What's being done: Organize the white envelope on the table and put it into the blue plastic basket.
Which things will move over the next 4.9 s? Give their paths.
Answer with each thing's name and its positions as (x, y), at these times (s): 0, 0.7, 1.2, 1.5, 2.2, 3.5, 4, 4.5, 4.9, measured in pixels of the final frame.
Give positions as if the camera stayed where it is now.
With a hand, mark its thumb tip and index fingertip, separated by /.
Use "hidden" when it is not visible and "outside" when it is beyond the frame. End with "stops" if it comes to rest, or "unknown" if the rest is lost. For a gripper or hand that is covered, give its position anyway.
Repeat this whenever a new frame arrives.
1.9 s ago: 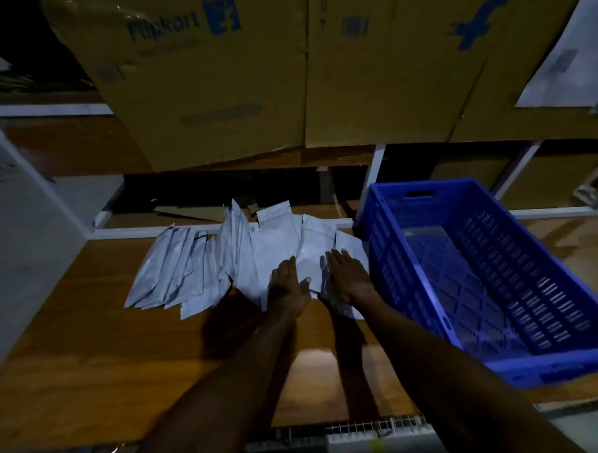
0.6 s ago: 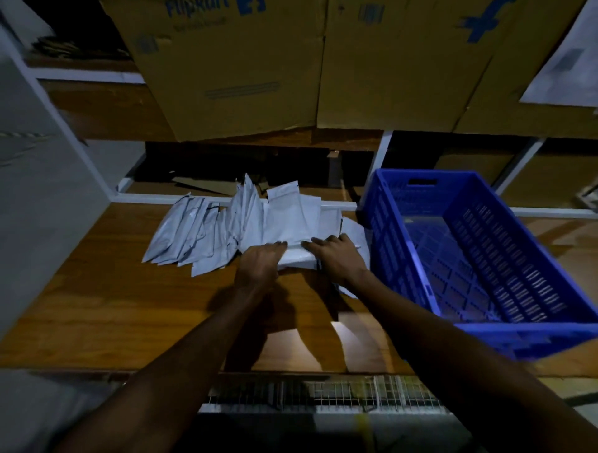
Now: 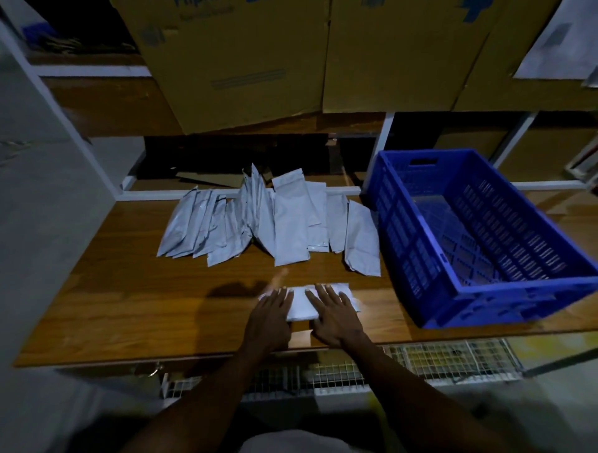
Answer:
left hand: (287, 336)/(288, 299) (297, 318)/(290, 295) (297, 319)/(289, 293) (298, 317)/(290, 293) (286, 292)/(288, 282) (298, 318)/(290, 294) (297, 318)/(290, 293) (297, 318)/(290, 293) (294, 312)/(291, 289)
right hand: (312, 321)/(309, 290) (311, 314)/(314, 290) (310, 315)/(314, 291) (310, 313)/(314, 291) (322, 297)/(319, 278) (312, 317)/(317, 293) (312, 316)/(317, 292) (312, 317)/(317, 293) (316, 309)/(316, 290)

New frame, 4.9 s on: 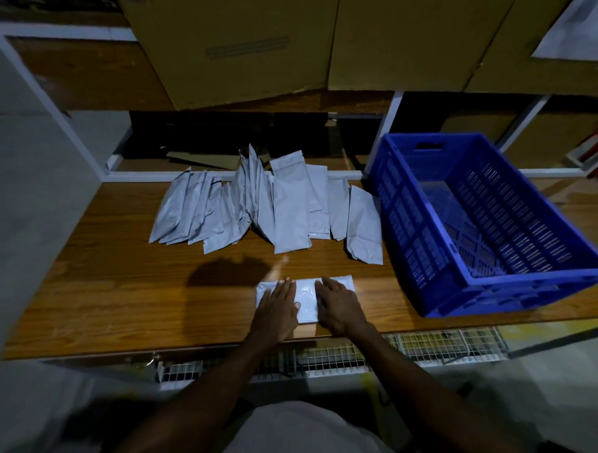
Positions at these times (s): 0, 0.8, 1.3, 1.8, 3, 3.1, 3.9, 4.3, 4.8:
white envelope: (306, 299) (312, 288) (379, 231) (487, 211) (471, 213) (473, 212) (479, 208) (485, 201) (490, 213)
left hand: (296, 302)/(292, 279) (287, 277)/(294, 263) (351, 214)/(363, 206) (469, 179)/(484, 180) (468, 193)/(476, 194) (471, 194)/(476, 195) (481, 187)/(484, 188) (490, 179)/(492, 172) (483, 180)/(479, 162)
right hand: (319, 299)/(318, 279) (334, 287)/(334, 277) (412, 236)/(411, 224) (541, 221)/(535, 216) (507, 219)/(507, 215) (510, 217)/(507, 214) (507, 217)/(514, 204) (503, 213)/(508, 205) (499, 198)/(513, 189)

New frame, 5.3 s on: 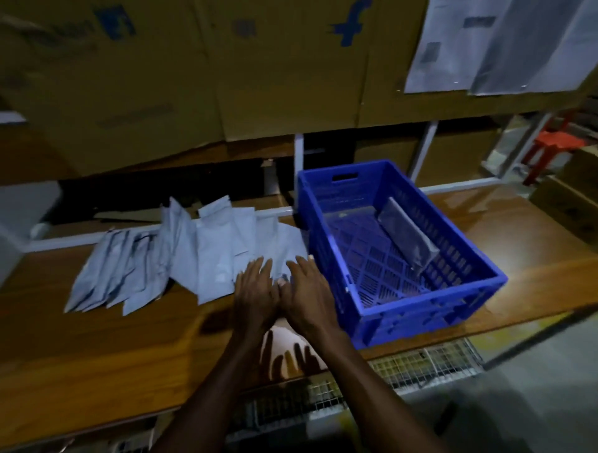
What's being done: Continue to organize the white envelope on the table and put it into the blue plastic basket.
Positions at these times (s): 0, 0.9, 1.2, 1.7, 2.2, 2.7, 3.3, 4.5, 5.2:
white envelope: (216, 262) (225, 252) (230, 250) (225, 300) (233, 329) (236, 338) (238, 339) (230, 314) (237, 342)
left hand: (277, 280)/(272, 270) (231, 277)/(212, 260) (218, 280)/(205, 260) (204, 319)/(198, 292) (196, 377)/(208, 334) (209, 353)/(205, 328) (213, 355)/(208, 333) (190, 323)/(192, 315) (206, 357)/(200, 332)
right hand: (284, 278)/(290, 259) (232, 282)/(236, 258) (225, 283)/(227, 246) (226, 298)/(216, 287) (234, 355)/(227, 324) (222, 349)/(227, 322) (224, 349)/(230, 323) (221, 326)/(222, 308) (222, 356)/(228, 328)

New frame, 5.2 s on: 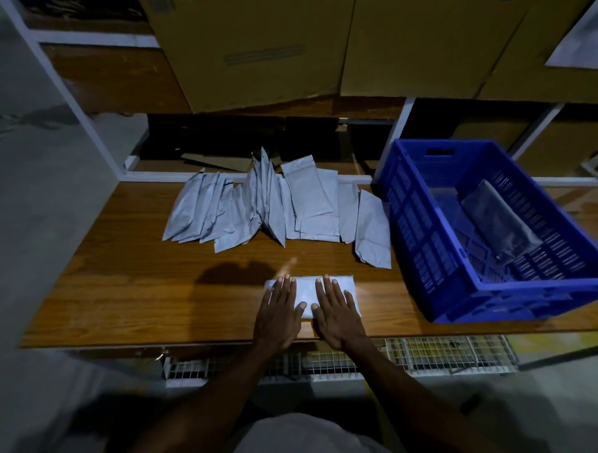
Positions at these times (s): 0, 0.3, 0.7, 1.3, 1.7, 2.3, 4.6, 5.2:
white envelope: (310, 296) (311, 297) (311, 297) (309, 297) (309, 300) (311, 274) (489, 215) (494, 215)
left hand: (302, 302)/(291, 279) (300, 305)/(291, 281) (300, 307)/(291, 285) (297, 297)/(293, 276) (293, 300)/(296, 264) (286, 280)/(298, 262) (483, 196)/(479, 196) (482, 195)/(494, 187)
right hand: (316, 304)/(320, 280) (316, 304)/(321, 280) (315, 304)/(320, 280) (318, 298)/(321, 279) (325, 304)/(323, 272) (330, 290)/(322, 261) (517, 231)/(522, 224) (525, 233)/(526, 220)

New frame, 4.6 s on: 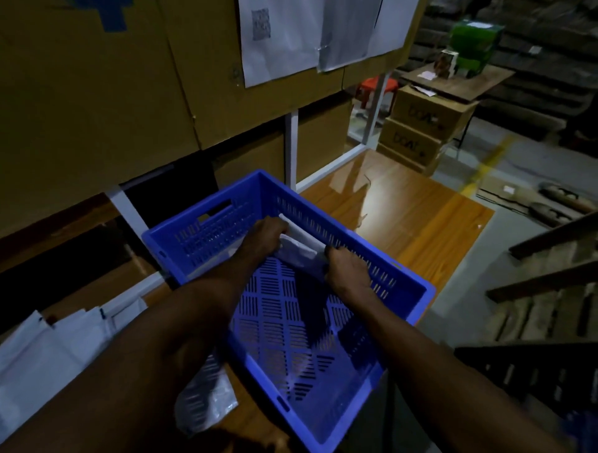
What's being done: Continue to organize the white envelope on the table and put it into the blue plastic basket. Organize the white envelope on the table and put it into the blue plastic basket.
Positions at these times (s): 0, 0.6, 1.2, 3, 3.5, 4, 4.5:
white envelope: (301, 254) (305, 253) (300, 248) (317, 237) stops
left hand: (284, 240)/(281, 239) (283, 238)/(288, 225) (282, 233)/(283, 216) outside unknown
right hand: (330, 270)/(330, 258) (337, 268)/(331, 252) (322, 271)/(324, 256) outside outside outside outside

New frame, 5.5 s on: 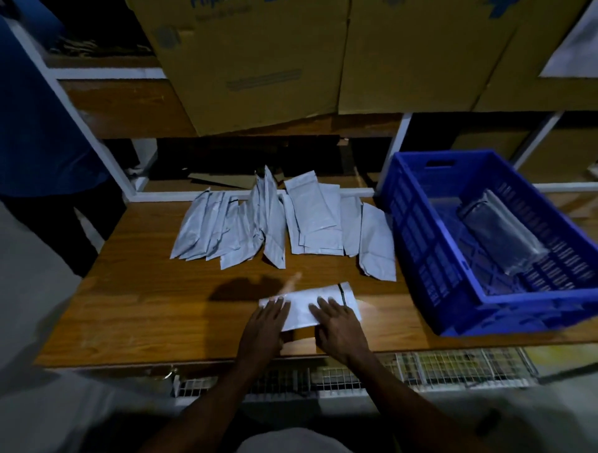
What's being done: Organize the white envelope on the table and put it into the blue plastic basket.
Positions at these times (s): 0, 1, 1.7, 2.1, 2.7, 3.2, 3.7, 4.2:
white envelope: (309, 306) (309, 312) (304, 315) (303, 289) (308, 315) stops
left hand: (275, 362)/(284, 315) (297, 325)/(287, 299) (290, 314)/(288, 288) (286, 298)/(286, 286) (297, 331)/(291, 309) (298, 325)/(292, 301) (299, 325)/(293, 301) (295, 317)/(292, 293)
right hand: (320, 329)/(313, 306) (310, 318)/(316, 295) (318, 314)/(314, 287) (321, 297)/(318, 281) (312, 325)/(314, 309) (313, 324)/(319, 300) (311, 323)/(319, 300) (320, 319)/(320, 294)

